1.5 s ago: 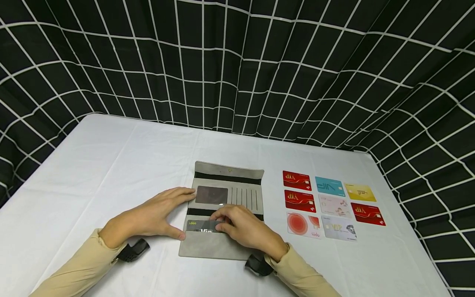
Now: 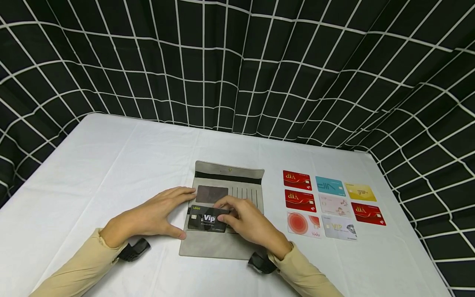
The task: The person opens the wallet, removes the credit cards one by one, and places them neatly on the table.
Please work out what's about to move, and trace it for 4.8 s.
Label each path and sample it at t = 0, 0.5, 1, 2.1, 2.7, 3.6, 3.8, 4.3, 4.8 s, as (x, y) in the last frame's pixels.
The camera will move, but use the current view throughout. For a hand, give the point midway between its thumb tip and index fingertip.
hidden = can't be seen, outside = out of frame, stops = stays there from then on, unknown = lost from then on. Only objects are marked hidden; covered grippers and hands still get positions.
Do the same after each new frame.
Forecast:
black VIP card: (208, 219) (220, 215) (231, 217) (255, 219) (276, 219) (306, 219) (316, 221) (337, 219) (350, 220)
right hand: (220, 214) (232, 211) (242, 214) (266, 215) (287, 214) (319, 213) (329, 216) (350, 215) (363, 214)

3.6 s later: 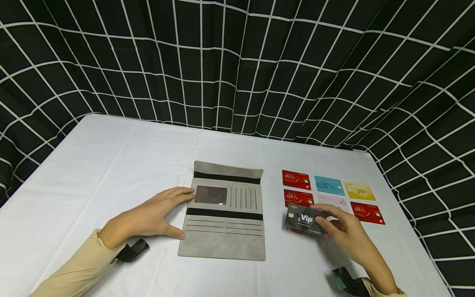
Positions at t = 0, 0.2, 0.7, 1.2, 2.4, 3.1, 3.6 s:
black VIP card: (305, 219) (315, 221) (336, 219) (349, 220) (374, 225) (376, 237) (378, 237)
right hand: (318, 213) (328, 215) (349, 215) (362, 213) (388, 217) (391, 227) (393, 229)

